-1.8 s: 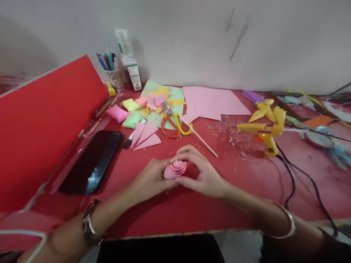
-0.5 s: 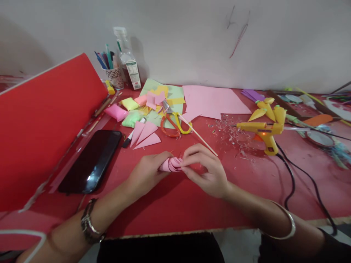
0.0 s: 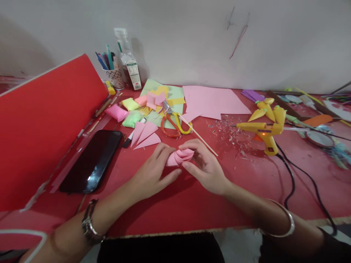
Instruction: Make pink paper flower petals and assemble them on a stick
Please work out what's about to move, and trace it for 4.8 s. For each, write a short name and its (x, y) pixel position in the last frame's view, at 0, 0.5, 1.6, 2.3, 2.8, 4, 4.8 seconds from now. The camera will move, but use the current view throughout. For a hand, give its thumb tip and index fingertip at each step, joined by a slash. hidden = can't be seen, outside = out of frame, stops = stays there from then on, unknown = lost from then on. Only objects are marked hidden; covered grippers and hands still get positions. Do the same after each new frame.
rolled pink paper flower: (180, 157) (178, 165) (176, 172) (185, 157) (186, 157) (183, 155) (185, 148)
left hand: (177, 168)/(180, 155) (172, 165)/(177, 160) (176, 169)/(177, 162) (180, 171)/(174, 168) (180, 172)/(170, 176) (179, 172)/(173, 182) (178, 167)/(164, 175)
right hand: (182, 164)/(181, 151) (181, 174)/(174, 161) (179, 177)/(174, 164) (183, 167)/(184, 154) (180, 168)/(179, 156) (176, 169)/(169, 162) (175, 165)/(168, 164)

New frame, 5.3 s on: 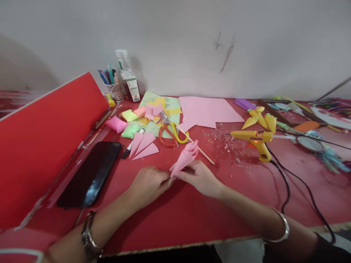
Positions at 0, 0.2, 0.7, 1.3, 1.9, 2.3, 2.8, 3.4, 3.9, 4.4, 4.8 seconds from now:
rolled pink paper flower: (185, 158) (184, 158) (191, 181) (170, 161) (167, 164) (175, 153) (178, 162) (178, 160) (177, 158) (180, 162) (180, 162)
green clay packet: (132, 129) (132, 129) (132, 129) (132, 129) (132, 129) (132, 129) (132, 129) (132, 129) (139, 119) (168, 158) (175, 166)
left hand: (177, 175)/(163, 187) (178, 179)/(165, 190) (183, 212)/(191, 238) (175, 174)/(171, 172) (172, 168)/(170, 177) (155, 151)/(162, 159) (161, 159)/(162, 173) (137, 131)/(127, 128) (143, 123)/(141, 116) (165, 160)/(172, 157) (176, 167)/(176, 163)
right hand: (173, 175)/(168, 175) (172, 179)/(169, 178) (179, 213)/(170, 208) (169, 186)/(174, 189) (170, 188)/(176, 194) (174, 174)/(174, 181) (190, 171)/(200, 180) (186, 166)/(199, 173) (185, 165)/(197, 173) (185, 165)/(179, 166) (181, 165)/(175, 163)

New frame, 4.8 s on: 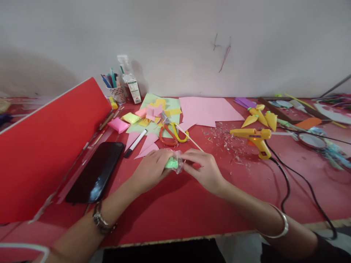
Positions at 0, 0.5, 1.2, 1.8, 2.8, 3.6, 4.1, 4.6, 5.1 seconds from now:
rolled pink paper flower: (179, 159) (179, 159) (179, 159) (179, 159) (179, 159) (178, 159) (174, 158) (188, 141) (194, 138)
green clay packet: (173, 163) (175, 164) (150, 147) stops
small green clay piece: hidden hidden (186, 150) (180, 168) (165, 155) hidden hidden (154, 146) (150, 146)
left hand: (175, 164)/(175, 161) (176, 164)/(175, 160) (150, 150)/(148, 142) (178, 165)/(182, 173) (172, 159)/(178, 156) (162, 147)/(162, 147) (152, 140)/(146, 158) (160, 147)/(163, 140) (156, 143)/(157, 145)
right hand: (180, 163)/(174, 161) (180, 164)/(178, 168) (187, 152)/(188, 148) (177, 171)/(171, 167) (181, 162)/(180, 151) (176, 173)/(174, 154) (185, 161)/(180, 159) (190, 150)/(188, 147) (191, 147)/(189, 144)

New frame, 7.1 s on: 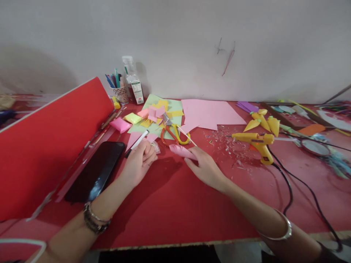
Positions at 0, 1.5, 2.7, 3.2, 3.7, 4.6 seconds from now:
rolled pink paper flower: (182, 151) (182, 165) stops
left hand: (150, 137)/(143, 157) (156, 182)/(172, 164) (191, 188)/(223, 186) (173, 186)/(185, 170) (134, 188)/(138, 164) (137, 167)/(148, 157)
right hand: (186, 158)/(186, 160) outside/(103, 238) outside/(114, 216) outside/(109, 226) outside/(115, 215) (181, 169)/(171, 162)

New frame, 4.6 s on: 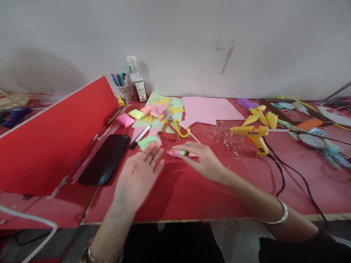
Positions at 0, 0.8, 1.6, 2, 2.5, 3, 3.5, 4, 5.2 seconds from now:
rolled pink paper flower: (178, 153) (179, 153) (184, 139) (172, 145) (169, 147) (176, 152) (177, 154) stops
small green clay piece: (183, 153) hidden hidden hidden (185, 150) (190, 143) (190, 143) (188, 146) (186, 145)
left hand: (142, 153)/(152, 144) (162, 132)/(166, 131) (160, 134)/(163, 143) (181, 149)/(179, 137) (172, 142)/(171, 136) (183, 157)/(181, 142) (183, 160)/(184, 145) stops
right hand: (180, 155)/(172, 149) (186, 149)/(181, 144) (188, 143)/(185, 146) (178, 152)/(173, 152) (183, 152)/(181, 149) (190, 145)/(186, 139) (191, 144)/(189, 141) (189, 147)/(187, 145) (191, 147)/(184, 138)

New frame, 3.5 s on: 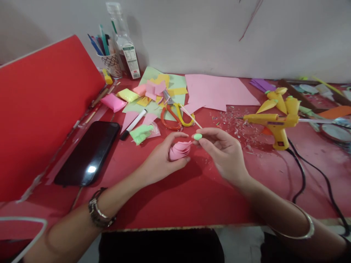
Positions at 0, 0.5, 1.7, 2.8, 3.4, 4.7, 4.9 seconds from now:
small green clay piece: (197, 137) (195, 141) (193, 140) (195, 140) (194, 140) (191, 136) (189, 135)
left hand: (187, 157)/(188, 138) (187, 157)/(187, 138) (186, 156)/(187, 137) (185, 150)/(187, 142) (185, 149)/(187, 141) (183, 140)/(189, 146) (183, 138)/(187, 145)
right hand: (199, 139)/(197, 134) (196, 142)/(194, 139) (200, 142)/(190, 130) (196, 144)/(188, 136) (202, 144)/(191, 128) (196, 147)/(187, 130) (194, 149)/(187, 129)

